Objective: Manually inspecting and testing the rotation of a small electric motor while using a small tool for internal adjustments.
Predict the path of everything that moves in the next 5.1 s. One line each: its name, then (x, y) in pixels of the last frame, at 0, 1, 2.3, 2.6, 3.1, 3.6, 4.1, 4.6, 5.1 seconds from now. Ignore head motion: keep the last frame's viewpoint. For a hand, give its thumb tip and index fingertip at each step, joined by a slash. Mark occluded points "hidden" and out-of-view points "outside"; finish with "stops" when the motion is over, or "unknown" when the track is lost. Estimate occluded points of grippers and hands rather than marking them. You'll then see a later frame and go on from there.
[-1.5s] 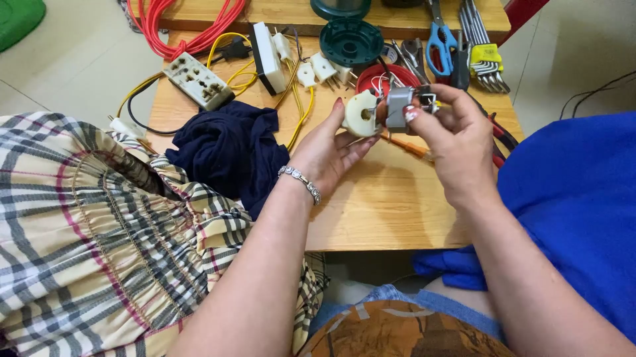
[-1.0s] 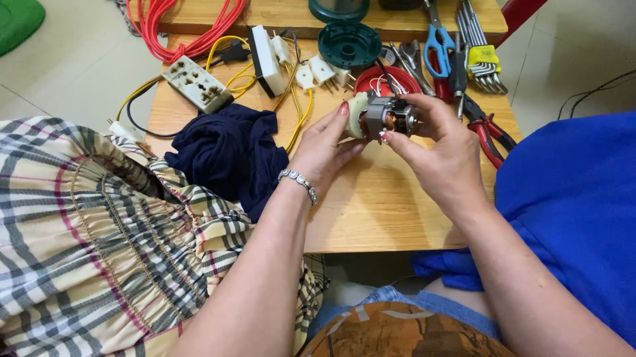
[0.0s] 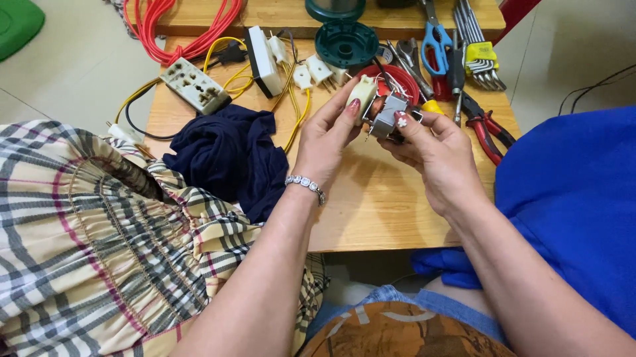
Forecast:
small electric motor with cream plastic end: (384, 109) (378, 120) (377, 132) (375, 136) (373, 138) (361, 125) (357, 109) (379, 106) (380, 115)
left hand: (362, 102)/(355, 78) (344, 108)/(344, 102) (339, 116)/(369, 134) (332, 98)/(365, 138) (362, 103)/(356, 135) (340, 88)/(361, 128) (326, 86)/(371, 109) (363, 104)/(371, 85) (370, 119)/(364, 97)
right hand: (399, 115)/(405, 114) (377, 145)/(392, 104) (395, 124)/(394, 91) (399, 116)/(387, 101) (392, 117)/(386, 104) (409, 94)/(404, 85) (415, 100)/(399, 104) (393, 126)/(379, 107) (390, 149)/(385, 94)

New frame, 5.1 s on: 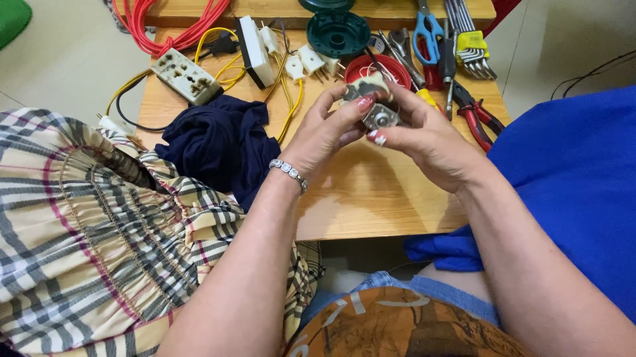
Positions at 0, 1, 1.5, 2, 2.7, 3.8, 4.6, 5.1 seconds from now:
small electric motor with cream plastic end: (372, 103) (364, 102) (340, 98) (327, 100) (326, 108) (329, 112) (331, 111) (335, 113)
small orange screwdriver: (393, 134) (393, 134) (393, 134) (392, 142) (382, 108) (369, 111) (373, 119) (377, 125)
left hand: (361, 106)/(356, 86) (385, 117)/(345, 91) (371, 103)/(332, 75) (356, 125)/(303, 77) (357, 133)/(306, 79) (360, 138)/(312, 81) (361, 139)/(314, 80) (362, 141)/(318, 82)
right hand: (382, 137)/(377, 82) (357, 142)/(370, 92) (362, 162)/(377, 98) (403, 156)/(407, 141) (394, 126)/(392, 110) (389, 125)/(382, 117) (379, 134)/(376, 119) (377, 119)/(382, 128)

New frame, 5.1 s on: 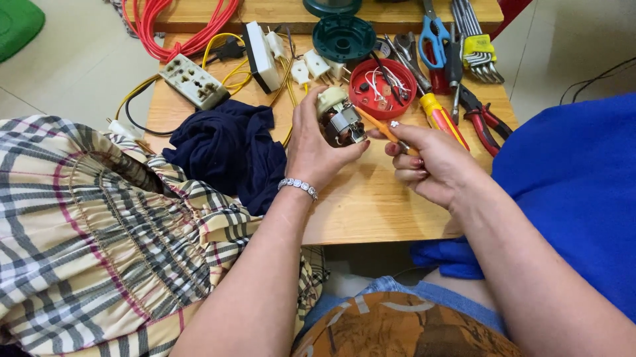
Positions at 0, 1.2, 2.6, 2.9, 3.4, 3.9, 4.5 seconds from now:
small electric motor with cream plastic end: (341, 116) (345, 123) (344, 120) (343, 118) (356, 102) (371, 110) (373, 125)
small orange screwdriver: (386, 131) (381, 129) (376, 122) (374, 120) (397, 120) (400, 120) (399, 110)
left hand: (368, 144)/(324, 86) (369, 151)/(331, 90) (368, 150)/(331, 89) (369, 147)/(327, 89) (373, 107)/(343, 87) (400, 144)/(352, 91) (394, 160)/(356, 86)
right hand: (383, 122)/(388, 132) (395, 134)/(389, 146) (392, 134)/(378, 132) (387, 125)/(378, 129) (400, 115)/(374, 128) (403, 110)/(397, 132) (367, 130)/(388, 116)

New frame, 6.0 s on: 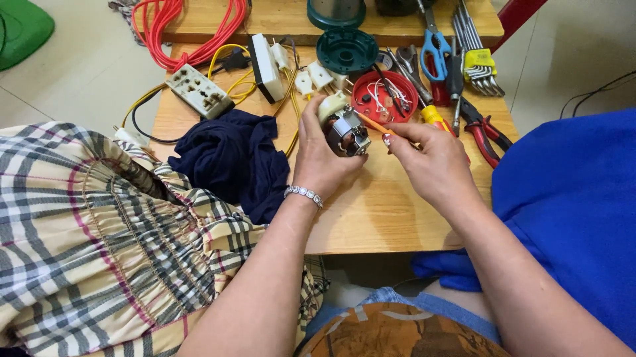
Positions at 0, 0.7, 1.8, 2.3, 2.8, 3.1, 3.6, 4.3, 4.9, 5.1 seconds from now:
small electric motor with cream plastic end: (344, 125) (347, 128) (349, 129) (351, 131) stops
small orange screwdriver: (381, 129) (384, 128) (381, 129) (386, 136) stops
left hand: (365, 156)/(324, 93) (366, 157)/(329, 93) (366, 158)/(334, 92) (366, 163)/(336, 94) (366, 167)/(340, 97) stops
right hand: (393, 142)/(386, 129) (395, 140)/(390, 123) (391, 142)/(389, 135) (391, 150)/(393, 142) (392, 146)/(394, 142) (399, 149)/(393, 148) (396, 157)/(401, 144) (401, 148)/(399, 143) (396, 150)/(402, 144) (403, 148)/(398, 152)

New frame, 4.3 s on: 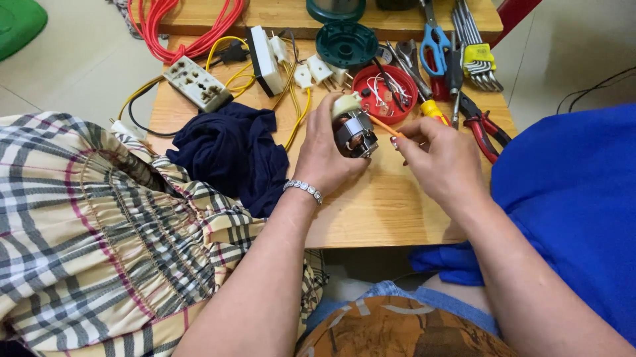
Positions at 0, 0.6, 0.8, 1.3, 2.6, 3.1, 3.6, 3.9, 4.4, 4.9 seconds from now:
small electric motor with cream plastic end: (354, 126) (354, 127) (356, 129) (354, 128) (332, 107) (369, 117) (383, 124) stops
left hand: (365, 156)/(341, 88) (366, 159)/(341, 90) (369, 161)/(344, 92) (368, 161)/(342, 92) (370, 124)/(313, 89) (399, 149)/(348, 89) (360, 94)/(356, 93) (369, 109)/(354, 99) (367, 104)/(354, 100) (361, 105)/(353, 103)
right hand: (403, 143)/(402, 138) (398, 144)/(404, 138) (405, 143)/(400, 147) (402, 144)/(402, 135) (408, 140)/(401, 130) (381, 121)/(385, 114) (386, 130)/(389, 121) (378, 138)/(382, 121) stops

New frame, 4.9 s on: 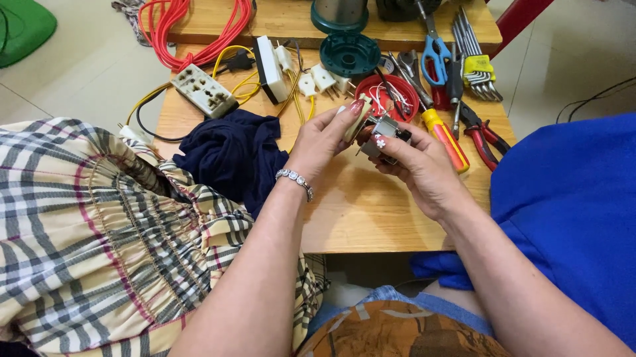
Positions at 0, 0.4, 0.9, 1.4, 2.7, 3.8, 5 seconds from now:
small electric motor with cream plastic end: (378, 133) (376, 126) (375, 125) (378, 130) (373, 135) (364, 141) (368, 134)
left hand: (359, 112)/(351, 109) (360, 108)/(353, 112) (366, 106)/(354, 111) (369, 106)/(359, 106) (361, 103)/(358, 107) (357, 100)/(348, 136) (355, 88)/(349, 107)
right hand: (377, 141)/(381, 123) (372, 147)/(384, 118) (367, 152)/(384, 112) (379, 138)/(379, 125) (369, 143)/(376, 127) (378, 120)/(377, 149) (374, 139)/(371, 127)

